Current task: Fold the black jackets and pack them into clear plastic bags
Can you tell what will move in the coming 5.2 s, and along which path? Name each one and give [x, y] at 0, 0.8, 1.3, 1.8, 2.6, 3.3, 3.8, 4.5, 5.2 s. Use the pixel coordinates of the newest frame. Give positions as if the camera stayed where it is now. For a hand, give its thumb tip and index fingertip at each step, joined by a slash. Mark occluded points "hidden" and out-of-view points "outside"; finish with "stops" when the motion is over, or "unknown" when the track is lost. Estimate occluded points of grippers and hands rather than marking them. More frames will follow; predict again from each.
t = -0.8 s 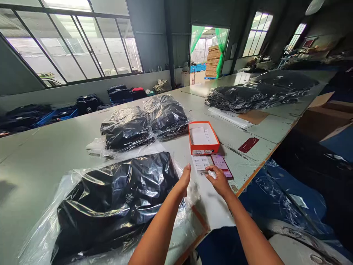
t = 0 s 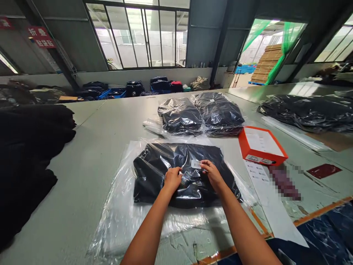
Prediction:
black jacket in clear plastic bag: [185, 177] [181, 175] [182, 175] [183, 175] [183, 175] [182, 174] [180, 174] [183, 173] [179, 170]
small white barcode sticker: [196, 164] [183, 167] [183, 169] [181, 168] [181, 168] [181, 168] [181, 168] [181, 168] [181, 164]
left hand: [181, 175]/[183, 170] [174, 171]/[179, 167] [183, 179]/[184, 169] [181, 177]/[181, 163] [173, 161]/[170, 149] [171, 163]/[168, 154] [183, 188]/[182, 174] [182, 185]/[181, 172] [182, 204]/[177, 182]
right hand: [200, 164]/[201, 163] [190, 159]/[187, 165] [189, 161]/[186, 166] [183, 174]/[182, 164] [188, 157]/[191, 148] [196, 161]/[197, 154] [232, 189]/[235, 181] [228, 183]/[231, 189] [224, 164]/[224, 164]

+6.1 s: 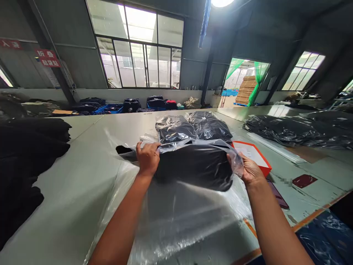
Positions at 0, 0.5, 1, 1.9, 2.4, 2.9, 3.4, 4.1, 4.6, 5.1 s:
black jacket in clear plastic bag: [185, 163] [184, 214] [181, 215] [180, 213] [181, 210] [180, 203] [173, 195] [170, 192] [172, 193] [176, 197]
left hand: [157, 149]/[161, 146] [176, 166]/[173, 165] [175, 186]/[173, 175] [164, 178]/[159, 177] [144, 179]/[144, 176] [129, 180]/[127, 181] [127, 178]/[129, 178] [126, 175]/[128, 177] [124, 177]/[127, 179] [124, 179]/[126, 180]
right hand: [235, 152]/[231, 148] [235, 179]/[234, 172] [200, 190]/[200, 181] [174, 176]/[174, 173] [153, 184]/[155, 178] [139, 179]/[138, 177] [128, 176]/[129, 175] [130, 172]/[131, 173] [135, 168]/[135, 170] [166, 156]/[165, 156]

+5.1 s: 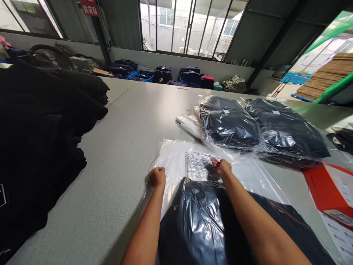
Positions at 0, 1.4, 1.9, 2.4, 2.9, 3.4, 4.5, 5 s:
black jacket in clear plastic bag: [232, 227] [238, 250] [235, 244] [234, 244] [242, 245] [239, 243] [244, 250] [243, 254]
left hand: [161, 169]/[163, 170] [208, 186]/[202, 178] [227, 190]/[218, 179] [227, 190]/[218, 179] [250, 192]/[245, 188] [253, 197]/[237, 181] [248, 200]/[239, 189] [235, 188]/[236, 183]
right hand: [215, 157]/[212, 156] [261, 176]/[265, 175] [226, 182]/[232, 183] [287, 175]/[289, 180] [267, 187]/[269, 185] [301, 181]/[300, 184] [285, 205]/[289, 212] [296, 212]/[294, 215]

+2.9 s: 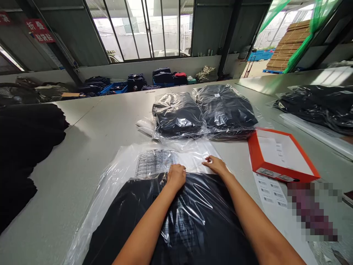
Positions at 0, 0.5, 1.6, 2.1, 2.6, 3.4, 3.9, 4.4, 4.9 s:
black jacket in clear plastic bag: [176, 219] [176, 219] [183, 224] [183, 227] [183, 222] stops
left hand: [184, 171]/[185, 169] [193, 175]/[184, 165] [185, 179]/[182, 171] [175, 172]/[179, 167] [173, 165]/[175, 167] [177, 174]/[179, 174] [178, 169]/[179, 162] [183, 169]/[188, 169] [187, 174]/[195, 177]
right hand: [204, 162]/[207, 161] [228, 150]/[228, 152] [225, 173]/[228, 178] [233, 177]/[234, 180] [234, 177]/[235, 181] [230, 169]/[231, 171] [228, 168]/[228, 167] [230, 168]/[229, 167] [234, 167]/[232, 165]

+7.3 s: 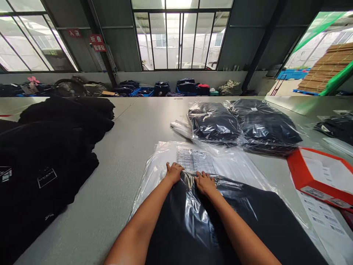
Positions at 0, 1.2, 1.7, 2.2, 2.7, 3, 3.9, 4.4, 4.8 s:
black jacket in clear plastic bag: [215, 221] [215, 209] [216, 211] [221, 228] [215, 227] [222, 228] [221, 218] [246, 224] [264, 170]
left hand: [177, 173]/[185, 170] [157, 160]/[162, 158] [179, 175]/[176, 168] [178, 176]/[173, 168] [178, 176]/[173, 168] [217, 183]/[213, 175] [209, 178]/[203, 174] [225, 166]/[220, 167] [258, 165]/[250, 164]
right hand: [195, 177]/[197, 172] [179, 176]/[183, 170] [183, 177]/[186, 170] [214, 179]/[217, 175] [270, 196]/[273, 191] [227, 183]/[225, 176] [239, 179]/[235, 174] [280, 184]/[270, 181] outside/[337, 178]

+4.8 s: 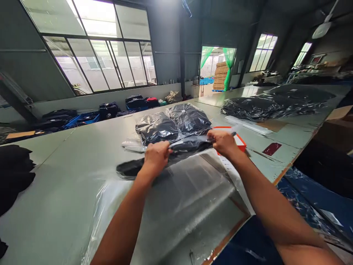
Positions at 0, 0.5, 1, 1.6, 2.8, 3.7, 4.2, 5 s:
black jacket in clear plastic bag: [176, 152] [181, 184] [183, 184] [184, 187] [185, 185] [184, 188] [181, 191] [180, 191]
left hand: [169, 151]/[167, 152] [181, 215]/[180, 211] [179, 182]/[173, 165] [180, 193]/[173, 174] [159, 176]/[155, 166] [181, 173]/[177, 164] [190, 178]/[186, 169] [190, 179]/[185, 170]
right hand: [214, 142]/[208, 140] [217, 201]/[213, 203] [183, 175]/[183, 163] [184, 184]/[183, 171] [175, 169]/[175, 160] [192, 165]/[191, 159] [200, 170]/[200, 163] [201, 171]/[201, 164]

